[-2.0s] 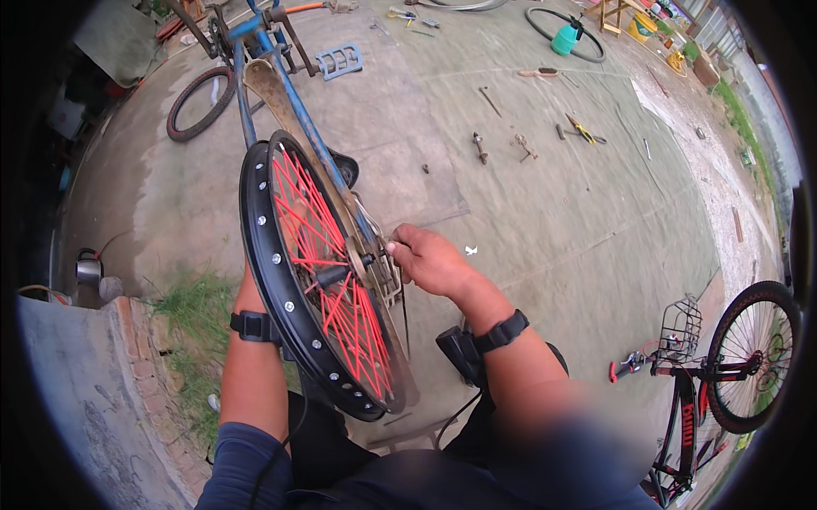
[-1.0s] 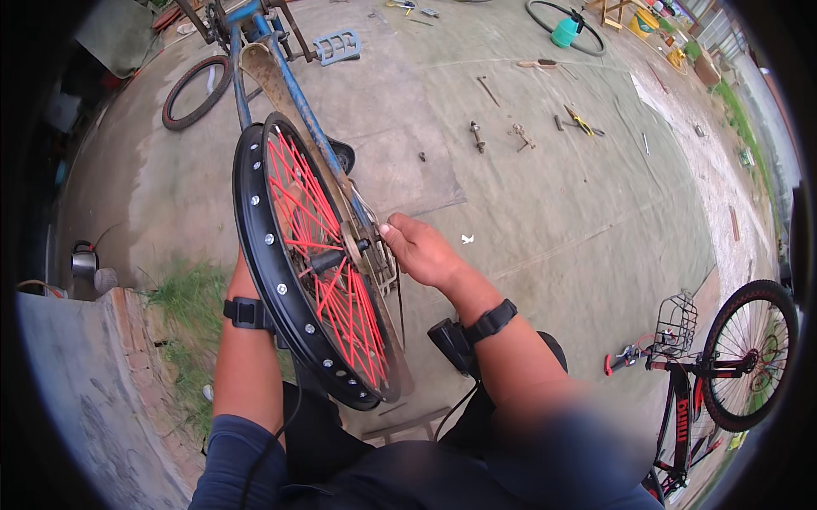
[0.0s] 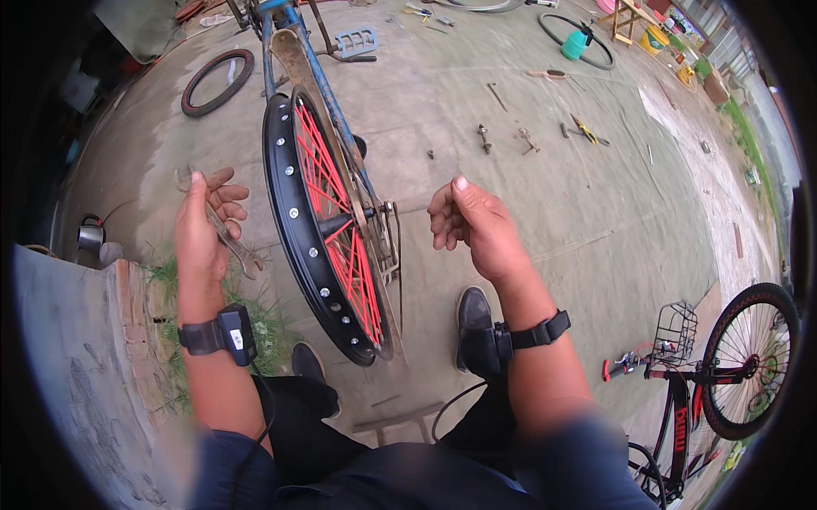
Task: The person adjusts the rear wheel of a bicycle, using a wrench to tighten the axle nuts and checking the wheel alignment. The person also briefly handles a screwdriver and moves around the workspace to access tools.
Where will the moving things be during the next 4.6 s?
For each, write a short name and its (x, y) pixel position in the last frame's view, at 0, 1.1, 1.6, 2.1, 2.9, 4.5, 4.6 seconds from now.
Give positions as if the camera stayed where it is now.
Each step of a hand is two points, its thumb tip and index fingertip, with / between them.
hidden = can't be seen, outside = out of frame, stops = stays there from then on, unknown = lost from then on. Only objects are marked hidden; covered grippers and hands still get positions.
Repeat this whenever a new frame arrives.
double open-ended steel wrench: (222, 229) (410, 233) (400, 231) (404, 234) (392, 197) (413, 189) (412, 188)
left hand: (194, 175)/(230, 173) (274, 231)/(281, 224) (288, 230)/(294, 223) (290, 227)/(293, 220) (304, 229)/(299, 220) (304, 232)/(296, 226) (304, 233)/(296, 227)
right hand: (459, 177)/(432, 214) (413, 254)/(412, 235) (399, 250)/(401, 232) (405, 256)/(407, 238) (392, 186)/(386, 198) (423, 143)/(425, 154) (419, 142)/(423, 152)

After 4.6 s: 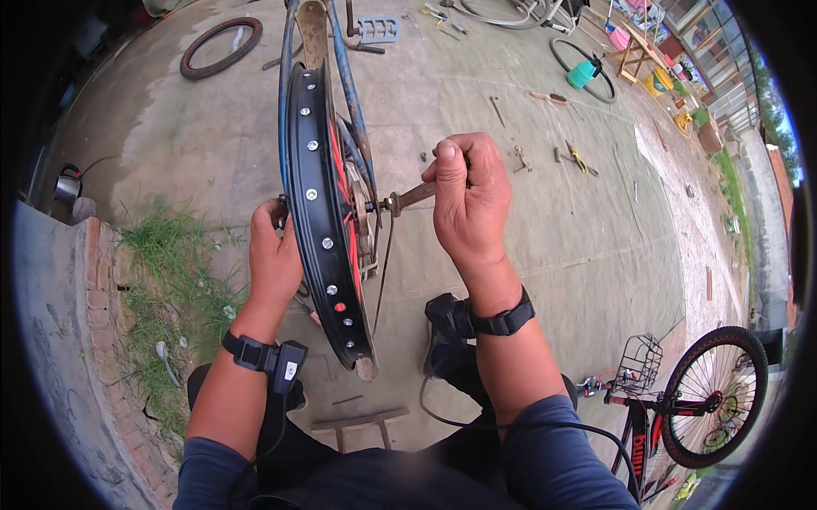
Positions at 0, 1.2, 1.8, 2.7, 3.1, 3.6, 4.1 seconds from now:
double open-ended steel wrench: (426, 190) (431, 198) (467, 208) (390, 153) (410, 169) (455, 208) (434, 237)
right hand: (443, 145)/(442, 156) (458, 171)/(440, 173) (464, 193)/(442, 199) (375, 189)/(382, 184) (411, 151)/(403, 168) (431, 199)/(431, 202) (410, 224)/(416, 219)

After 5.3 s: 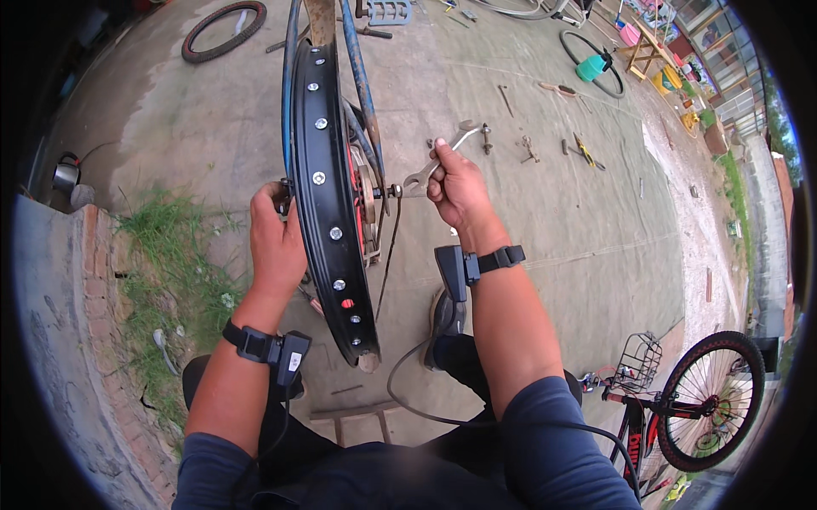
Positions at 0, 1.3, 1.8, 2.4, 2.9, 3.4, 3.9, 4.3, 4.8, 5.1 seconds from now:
double open-ended steel wrench: (442, 156) (411, 148) (477, 174) (446, 212) (416, 151) (481, 199) (442, 228) (428, 144) (452, 174) (467, 205)
left hand: (295, 204)/(282, 195) (278, 201)/(291, 188) (282, 202)/(290, 188) stops
right hand: (436, 142)/(428, 159) (404, 134)/(407, 154) (466, 163)/(461, 177) (418, 208)/(424, 202) (407, 142)/(408, 158) (460, 189)/(450, 187) (417, 213)/(420, 203) (400, 160)/(411, 165) (452, 156)/(439, 169) (445, 188)/(438, 189)

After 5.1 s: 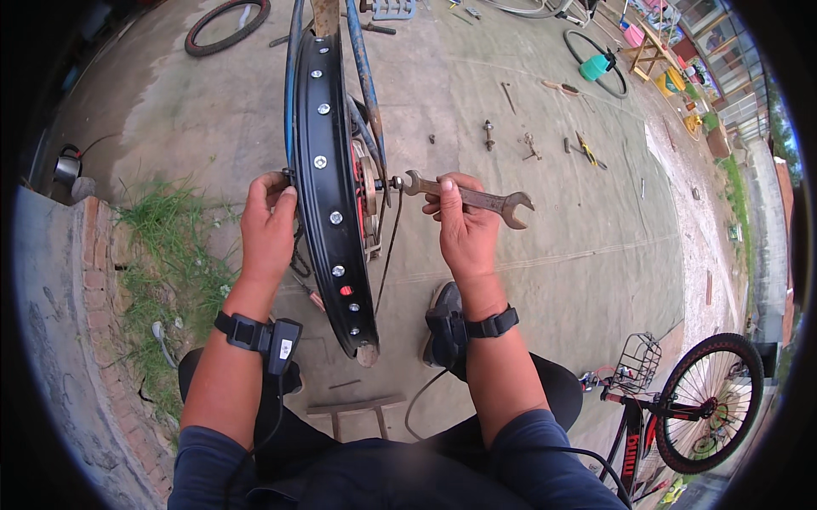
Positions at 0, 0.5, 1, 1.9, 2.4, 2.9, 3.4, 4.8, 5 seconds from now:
double open-ended steel wrench: (468, 198) (440, 231) (423, 237) (467, 197) (419, 243) (431, 145) (439, 195) (422, 121) (436, 167)
left hand: (286, 192)/(286, 183) (287, 190)/(285, 183) (287, 191)/(286, 182) (286, 193)/(284, 184) (286, 193)/(284, 184) (285, 192)/(282, 183) (289, 193)/(282, 183) (265, 185)/(280, 174) (283, 193)/(283, 177)
right hand: (446, 180)/(439, 181) (417, 213)/(420, 203) (404, 219)/(409, 205) (455, 176)/(440, 183) (402, 236)/(406, 213) (396, 150)/(409, 163) (445, 171)/(427, 193) (402, 116)/(405, 146) (430, 146)/(418, 169)

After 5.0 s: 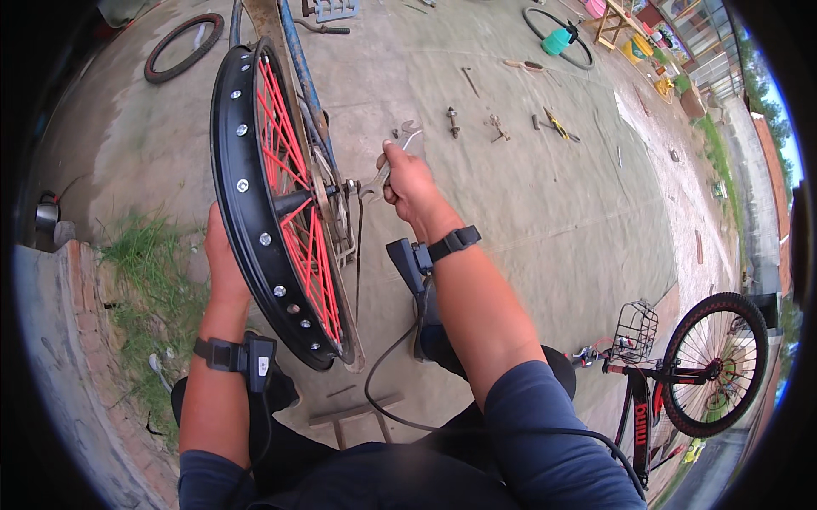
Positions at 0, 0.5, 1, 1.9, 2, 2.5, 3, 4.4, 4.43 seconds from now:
double open-ended steel wrench: (389, 163) (487, 189) (407, 220) stops
black bicycle wheel with red spokes: (283, 204) (283, 204) (283, 204) (291, 211) (293, 210) (305, 193) stops
dark bicycle chain: (248, 268) (248, 268) (248, 268) (248, 268) (248, 268) (248, 268) (248, 268) (246, 214) (246, 214)
left hand: (247, 211)/(245, 195) (251, 218)/(244, 206) (223, 235)/(215, 222) (317, 297)/(292, 302) (320, 286)/(289, 302) (323, 358)/(314, 348) (301, 331)/(293, 324) (259, 201)/(258, 191) (258, 200)/(257, 190)
right hand: (387, 141)/(378, 166) (482, 186)/(483, 189) (431, 226)/(434, 195) (384, 334)/(375, 301) (386, 315)/(377, 283) (400, 270)/(394, 245) (397, 261)/(391, 236) (399, 180)/(395, 165) (399, 179)/(395, 164)

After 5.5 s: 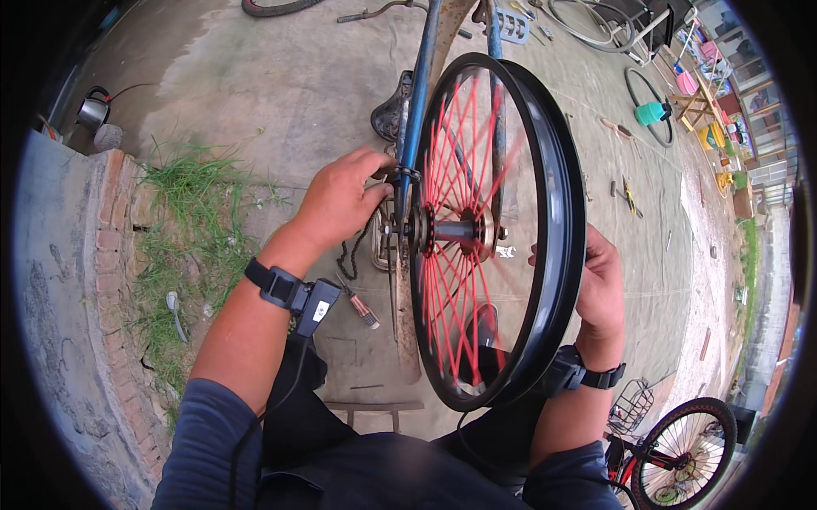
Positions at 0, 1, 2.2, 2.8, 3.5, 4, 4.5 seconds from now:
left hand: (386, 189)/(391, 165) (325, 186)/(327, 170) (315, 201)/(314, 188) (314, 201)/(313, 187) (314, 203)/(314, 189) (303, 204)/(304, 192) (319, 209)/(317, 197)
right hand: (550, 250)/(546, 230) (549, 271)/(543, 251) (556, 286)/(550, 264) (553, 288)/(548, 265) (541, 298)/(531, 274) (527, 320)/(505, 290) (518, 331)/(495, 307)

